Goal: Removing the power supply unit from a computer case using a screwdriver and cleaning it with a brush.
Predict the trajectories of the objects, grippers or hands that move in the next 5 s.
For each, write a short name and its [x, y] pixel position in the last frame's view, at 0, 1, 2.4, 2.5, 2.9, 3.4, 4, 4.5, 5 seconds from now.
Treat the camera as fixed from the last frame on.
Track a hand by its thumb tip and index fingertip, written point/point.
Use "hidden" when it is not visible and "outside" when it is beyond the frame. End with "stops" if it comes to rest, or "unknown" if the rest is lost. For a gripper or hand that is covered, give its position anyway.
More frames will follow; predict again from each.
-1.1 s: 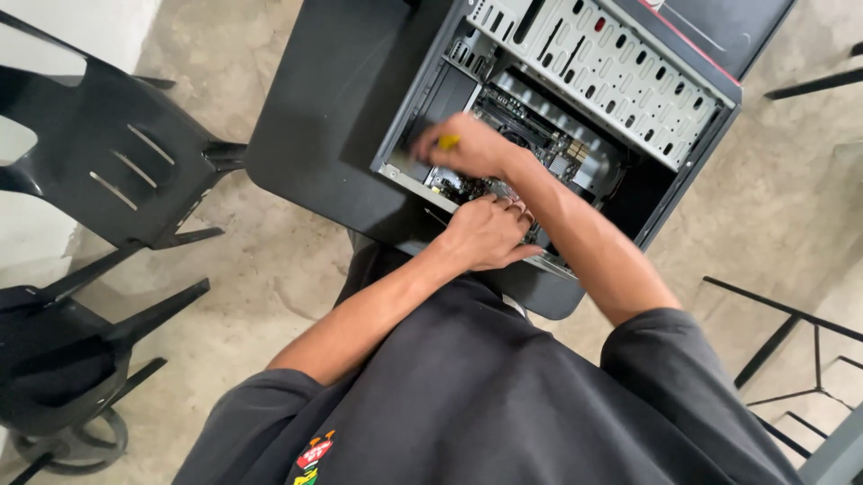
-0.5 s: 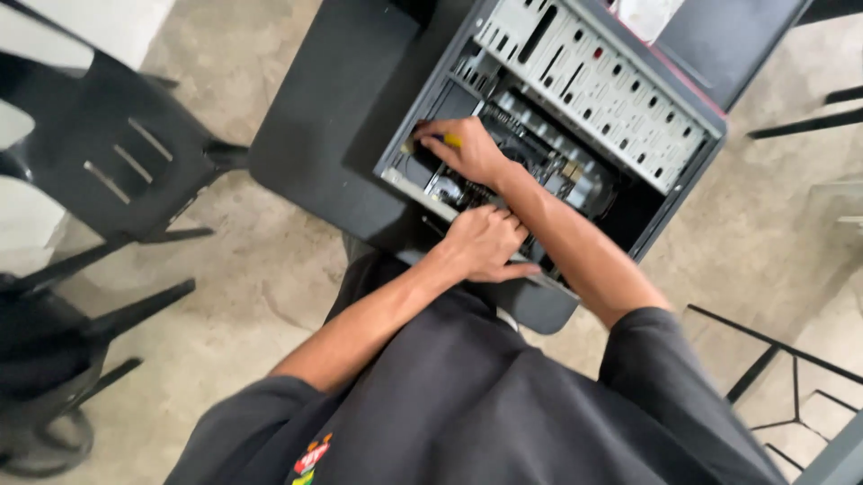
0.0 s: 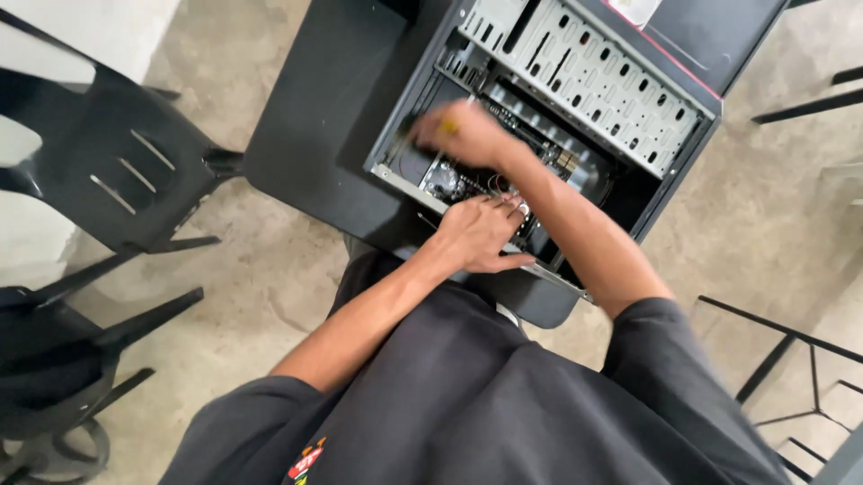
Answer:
paintbrush with blue and yellow handle: [425, 133] [473, 101] [410, 135] [416, 151] [425, 134] [453, 88] [468, 78] [466, 114] [430, 150]
left hand: [534, 260]/[518, 210] [531, 257]/[518, 206] [533, 257]/[504, 226] [535, 255]/[511, 221] [531, 257]/[506, 225] [532, 256]/[517, 209] [529, 261]/[502, 225] [529, 274]/[501, 232] [530, 274]/[500, 233]
right hand: [430, 136]/[419, 137] [462, 106]/[456, 103] [403, 148]/[399, 151] [410, 154]/[404, 158] [428, 134]/[419, 131] [457, 107]/[435, 107] [465, 77]/[457, 69] [491, 98]/[480, 96] [450, 118]/[446, 125]

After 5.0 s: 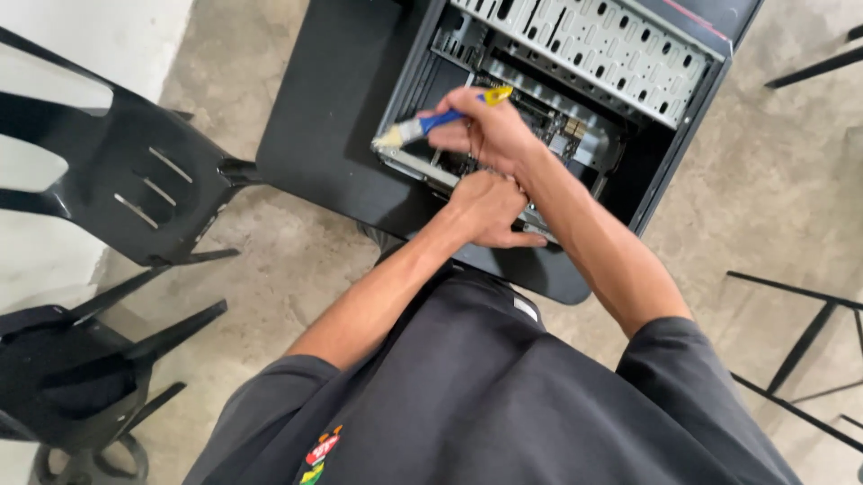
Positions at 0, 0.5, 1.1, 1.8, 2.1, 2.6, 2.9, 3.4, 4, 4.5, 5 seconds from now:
paintbrush with blue and yellow handle: [437, 120] [416, 117] [448, 99] [447, 84] [432, 128] [436, 122] [517, 128] [615, 280] [550, 258] [536, 253] [536, 253]
yellow-handled screwdriver: hidden hidden hidden hidden hidden hidden hidden [479, 214] [479, 214] [479, 214] [457, 219]
left hand: [548, 238]/[514, 202] [547, 242]/[503, 214] [551, 237]/[520, 193] [543, 249]/[528, 204] [536, 223]/[550, 213] [546, 216]/[542, 200] [538, 207]/[519, 186] [468, 130]/[449, 135] [479, 103]/[479, 91] [362, 125]/[379, 126] [426, 191]/[443, 182]
right hand: [454, 85]/[451, 93] [410, 99]/[409, 103] [438, 119]/[433, 120] [444, 118]/[437, 122] [424, 132]/[425, 130] [419, 122]/[436, 133] [521, 132]/[501, 114] [638, 290]/[624, 288] [568, 260]/[584, 262] [499, 242]/[504, 239] [464, 232]/[468, 220]

